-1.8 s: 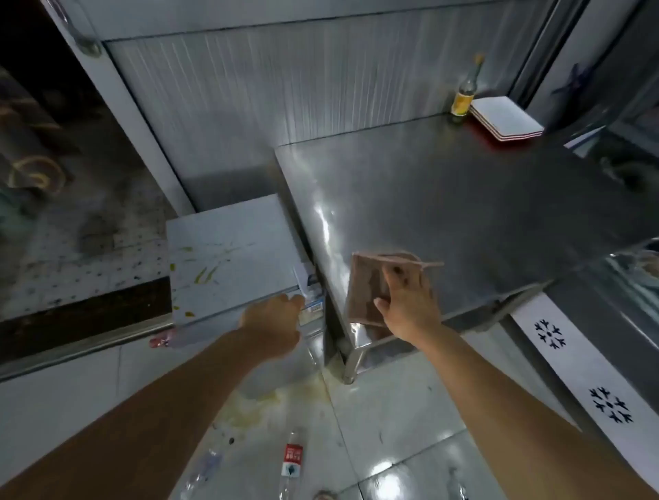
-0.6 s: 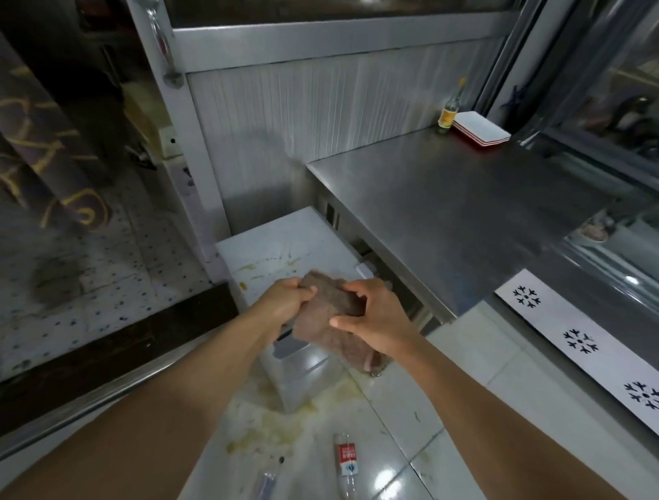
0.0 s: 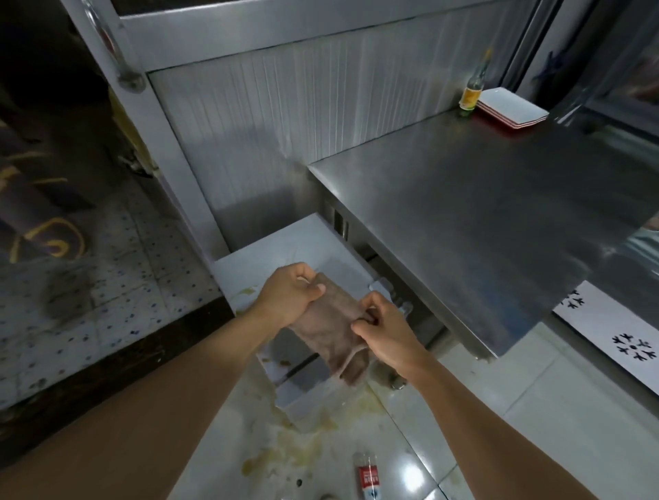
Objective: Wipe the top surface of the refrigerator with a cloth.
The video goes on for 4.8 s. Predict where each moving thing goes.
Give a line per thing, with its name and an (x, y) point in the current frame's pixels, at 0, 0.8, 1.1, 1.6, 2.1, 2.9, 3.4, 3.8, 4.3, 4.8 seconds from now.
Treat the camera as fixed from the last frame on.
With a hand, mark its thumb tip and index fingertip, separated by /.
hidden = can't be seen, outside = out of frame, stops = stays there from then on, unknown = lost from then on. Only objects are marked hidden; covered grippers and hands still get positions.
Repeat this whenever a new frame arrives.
brown cleaning cloth: (332, 326) (341, 267) (340, 266) (314, 227) (307, 223) (258, 242) (243, 261) (230, 278) (280, 267) (341, 250)
left hand: (323, 285)/(319, 289) (314, 260)/(330, 253) (285, 249)/(298, 237) (277, 250)/(285, 230) (261, 254)/(258, 237) (220, 272)/(215, 256) (194, 278)/(192, 257) (207, 270)/(215, 250) (265, 265)/(273, 244) (267, 265)/(274, 245)
right hand: (356, 325)/(359, 316) (349, 289)/(355, 271) (344, 282)/(337, 264) (315, 230)/(312, 218) (313, 233)/(306, 217) (264, 249)/(254, 234) (217, 275)/(212, 261) (231, 307)/(222, 287) (276, 289)/(277, 272) (336, 269)/(345, 247)

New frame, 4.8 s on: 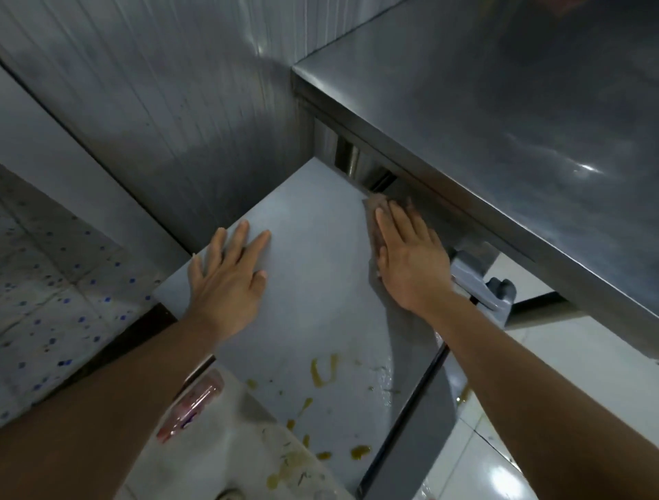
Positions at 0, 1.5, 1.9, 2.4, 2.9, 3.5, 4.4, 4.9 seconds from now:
brown cleaning cloth: (381, 216) (249, 330) (315, 391) (417, 306) (450, 281) (477, 289) (488, 297) (408, 411)
left hand: (261, 266)/(263, 228) (197, 340)/(219, 288) (247, 352)/(256, 302) (306, 364)/(320, 317) (348, 382)/(346, 333) (353, 378)/(357, 329) (358, 475)/(353, 423) (337, 490)/(334, 437)
right hand: (380, 250)/(384, 210) (242, 385)/(242, 337) (314, 453)/(309, 395) (409, 346)/(409, 300) (443, 323)/(443, 270) (469, 343)/(468, 286) (507, 342)/(483, 304) (432, 451)/(401, 418)

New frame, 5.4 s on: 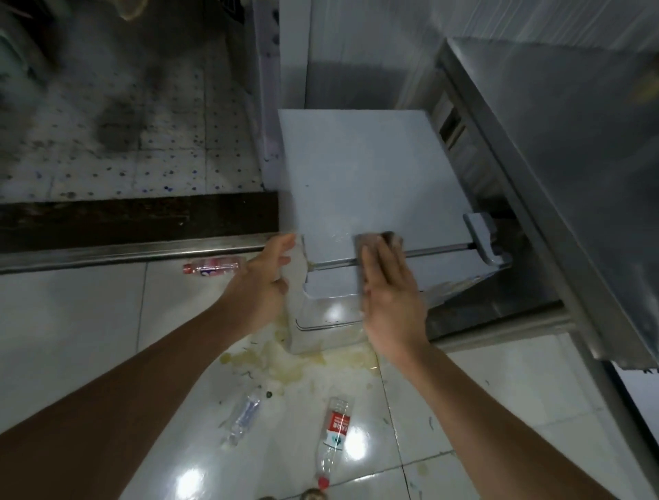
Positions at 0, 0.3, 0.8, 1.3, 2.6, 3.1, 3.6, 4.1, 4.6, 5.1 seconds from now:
brown cleaning cloth: (377, 249) (308, 259) (407, 244) (369, 253) (440, 178) (398, 132) (400, 124) (298, 133) (321, 228) (424, 189)
left hand: (283, 280)/(298, 235) (269, 274)/(281, 229) (310, 256)/(321, 221) (307, 266)/(325, 224) (369, 222)/(360, 205) (370, 221)/(363, 200) (370, 220)/(358, 196) (337, 245)/(310, 210) (328, 262)/(286, 220) (337, 291)/(315, 254)
right hand: (365, 292)/(371, 248) (324, 294)/(299, 267) (409, 277)/(399, 249) (377, 278)/(360, 262) (427, 196)/(437, 164) (394, 140)/(394, 114) (396, 130)/(396, 107) (292, 132)/(275, 115) (335, 238)/(308, 221) (411, 208)/(424, 171)

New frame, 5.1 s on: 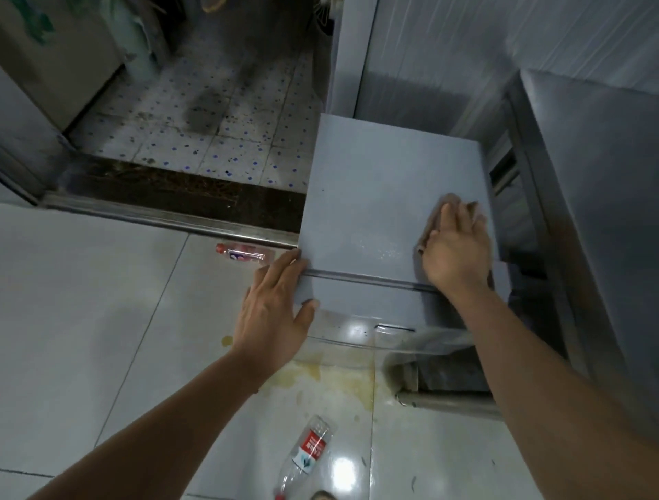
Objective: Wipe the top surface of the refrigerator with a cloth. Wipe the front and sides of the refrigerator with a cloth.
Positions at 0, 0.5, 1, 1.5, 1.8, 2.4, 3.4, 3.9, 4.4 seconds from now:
brown cleaning cloth: (447, 222) (375, 294) (411, 311) (308, 291) (410, 314) (465, 336) (395, 328) (347, 318) (318, 314)
left hand: (315, 302)/(304, 257) (290, 332)/(294, 280) (287, 324)/(294, 296) (278, 320)/(267, 294) (318, 328)/(322, 305) (360, 323)/(367, 305) (288, 311)/(305, 297) (280, 314)/(290, 304) (271, 323)/(262, 299)
right hand: (427, 238)/(453, 202) (377, 326)/(380, 286) (399, 327)/(416, 300) (308, 295)/(318, 280) (412, 313)/(430, 303) (443, 336)/(479, 339) (377, 334)/(401, 333) (341, 325)/(351, 321) (321, 320)/(306, 320)

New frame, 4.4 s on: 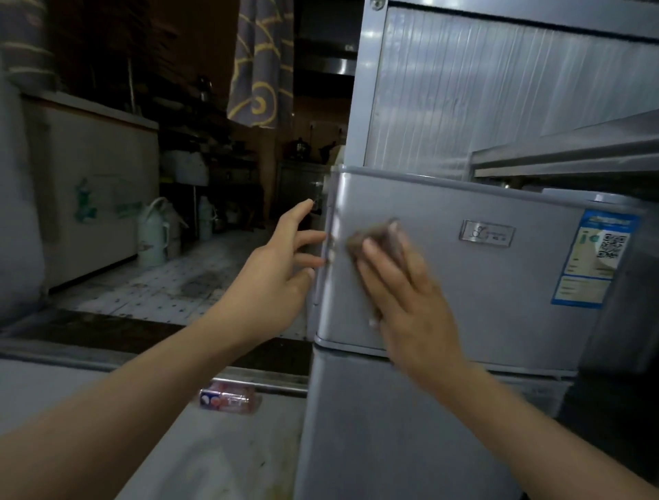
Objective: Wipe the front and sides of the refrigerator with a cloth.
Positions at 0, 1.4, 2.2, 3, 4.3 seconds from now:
brown cleaning cloth: (375, 258) (394, 295) (564, 336) (465, 373) (358, 351)
left hand: (309, 272)/(310, 198) (339, 315)/(322, 292) (337, 313)/(326, 300) (323, 333)/(324, 328) (296, 382)/(314, 325)
right hand: (374, 296)/(363, 250) (398, 323)/(396, 267) (537, 344)/(594, 313) (454, 386)/(464, 350) (367, 350)/(362, 337)

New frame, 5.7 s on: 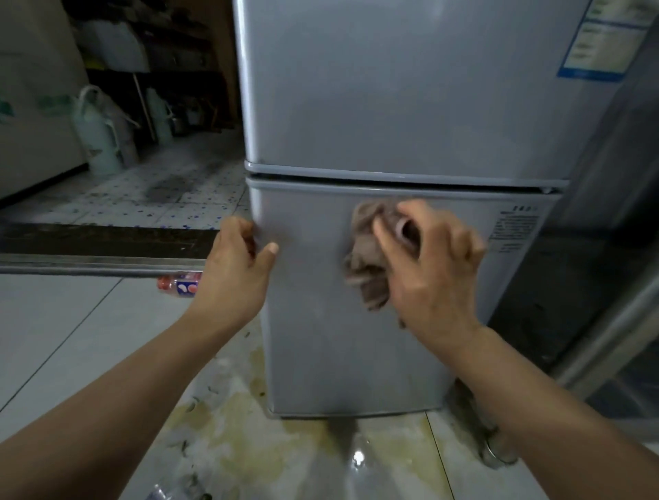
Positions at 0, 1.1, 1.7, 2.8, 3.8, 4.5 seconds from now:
brown cleaning cloth: (377, 252) (514, 238) (462, 336) (338, 341) (272, 245) (291, 312)
left hand: (274, 238)/(260, 229) (280, 271)/(261, 255) (277, 273)/(260, 257) (268, 301)/(266, 296) (208, 340)/(214, 301) (231, 364)/(244, 332)
right hand: (392, 228)/(391, 205) (527, 258)/(562, 211) (473, 342)/(513, 312) (347, 359)/(323, 341) (269, 270)/(250, 253) (291, 326)/(273, 318)

